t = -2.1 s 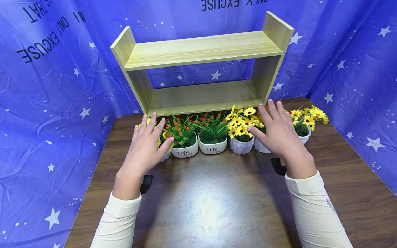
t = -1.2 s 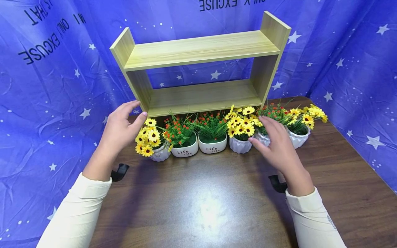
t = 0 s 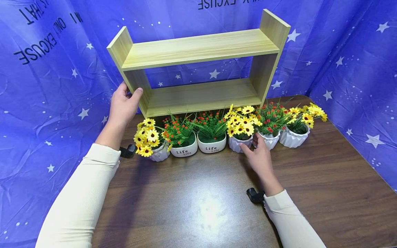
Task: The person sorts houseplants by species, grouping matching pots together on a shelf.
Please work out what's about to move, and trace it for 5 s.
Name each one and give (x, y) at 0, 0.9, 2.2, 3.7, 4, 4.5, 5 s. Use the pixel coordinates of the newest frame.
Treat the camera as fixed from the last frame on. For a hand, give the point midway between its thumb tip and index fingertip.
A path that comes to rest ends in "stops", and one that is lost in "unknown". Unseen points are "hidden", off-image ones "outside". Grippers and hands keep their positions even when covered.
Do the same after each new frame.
yellow daisies in white ribbed pot: (241, 133) (240, 132) (240, 132) (260, 103) (275, 70) (275, 32) (262, 23)
right hand: (249, 139) (244, 137) (241, 136) (263, 110) (276, 81) (278, 37) (266, 24)

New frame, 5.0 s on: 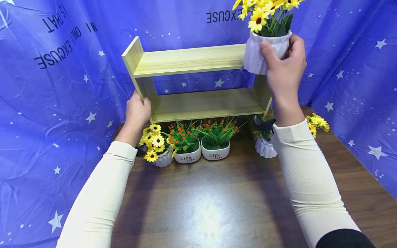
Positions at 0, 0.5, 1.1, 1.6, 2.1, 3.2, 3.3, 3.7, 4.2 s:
yellow daisies in white ribbed pot: (268, 37) (260, 29) stops
yellow daisies in white ribbed pot: (315, 127) (315, 127) (315, 127) (315, 127) (315, 127) (315, 127) (315, 127) (305, 136) (306, 136)
right hand: (272, 37) (263, 31) (262, 28) (287, 62) (306, 114) (310, 139) (308, 139) (306, 139) (303, 139)

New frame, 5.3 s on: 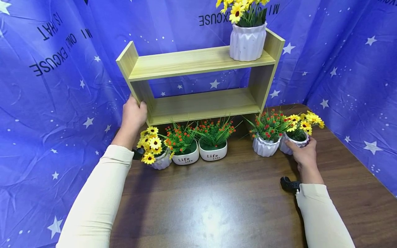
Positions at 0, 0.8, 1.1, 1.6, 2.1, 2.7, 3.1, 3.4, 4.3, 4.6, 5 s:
yellow daisies in white ribbed pot: (297, 135) (304, 131) (311, 124) (310, 103) (285, 62) (219, 42) (206, 37) (203, 35) (200, 30) stops
right hand: (300, 138) (307, 135) (313, 129) (311, 105) (285, 68) (224, 45) (211, 41) (208, 40) (208, 35) (212, 68) (206, 114)

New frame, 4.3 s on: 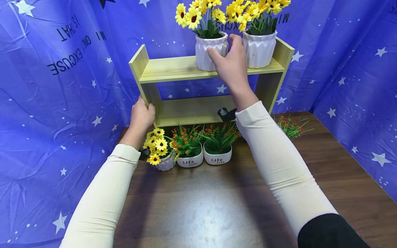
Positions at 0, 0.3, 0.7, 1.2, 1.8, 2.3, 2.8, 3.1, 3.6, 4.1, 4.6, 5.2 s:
yellow daisies in white pot with twine bow: (161, 150) (161, 150) (161, 150) (161, 150) (161, 150) (161, 150) (161, 150) (161, 149) (160, 149) (159, 150) (161, 149) (171, 147)
right hand: (219, 41) (221, 73) (213, 117) (196, 147) (174, 169) (169, 165) (169, 158) (167, 156) (164, 155) (163, 155) (163, 155) (174, 155)

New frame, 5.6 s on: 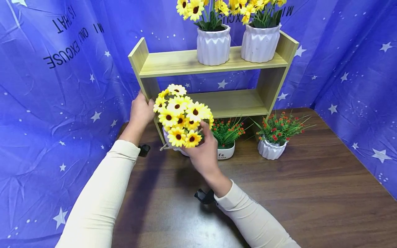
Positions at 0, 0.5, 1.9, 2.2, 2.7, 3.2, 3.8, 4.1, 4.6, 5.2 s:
yellow daisies in white pot with twine bow: (182, 124) (180, 66) (165, 34) stops
left hand: (149, 95) (150, 97) (150, 95) (150, 95) (150, 96) (151, 98) (152, 106) (153, 108) (154, 111) (155, 112)
right hand: (186, 134) (185, 78) (168, 42) (176, 42) (225, 104) (248, 127) (258, 137) (260, 139) (264, 141) (270, 145)

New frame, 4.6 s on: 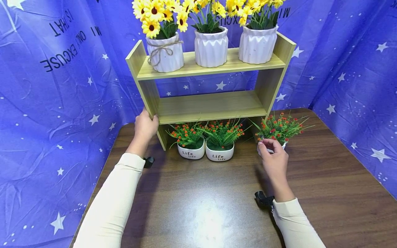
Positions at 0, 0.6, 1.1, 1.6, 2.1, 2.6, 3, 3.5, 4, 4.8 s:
red flowers in white ribbed pot: (275, 135) (275, 135) (275, 135) (275, 135) (275, 138) (274, 137) (275, 137) (279, 133) (273, 118) (250, 99)
left hand: (153, 113) (154, 114) (154, 114) (151, 104) (146, 94) stops
right hand: (263, 142) (269, 145) (276, 148) (283, 149) (278, 146) (274, 142) (276, 142) (279, 138) (275, 124) (252, 101)

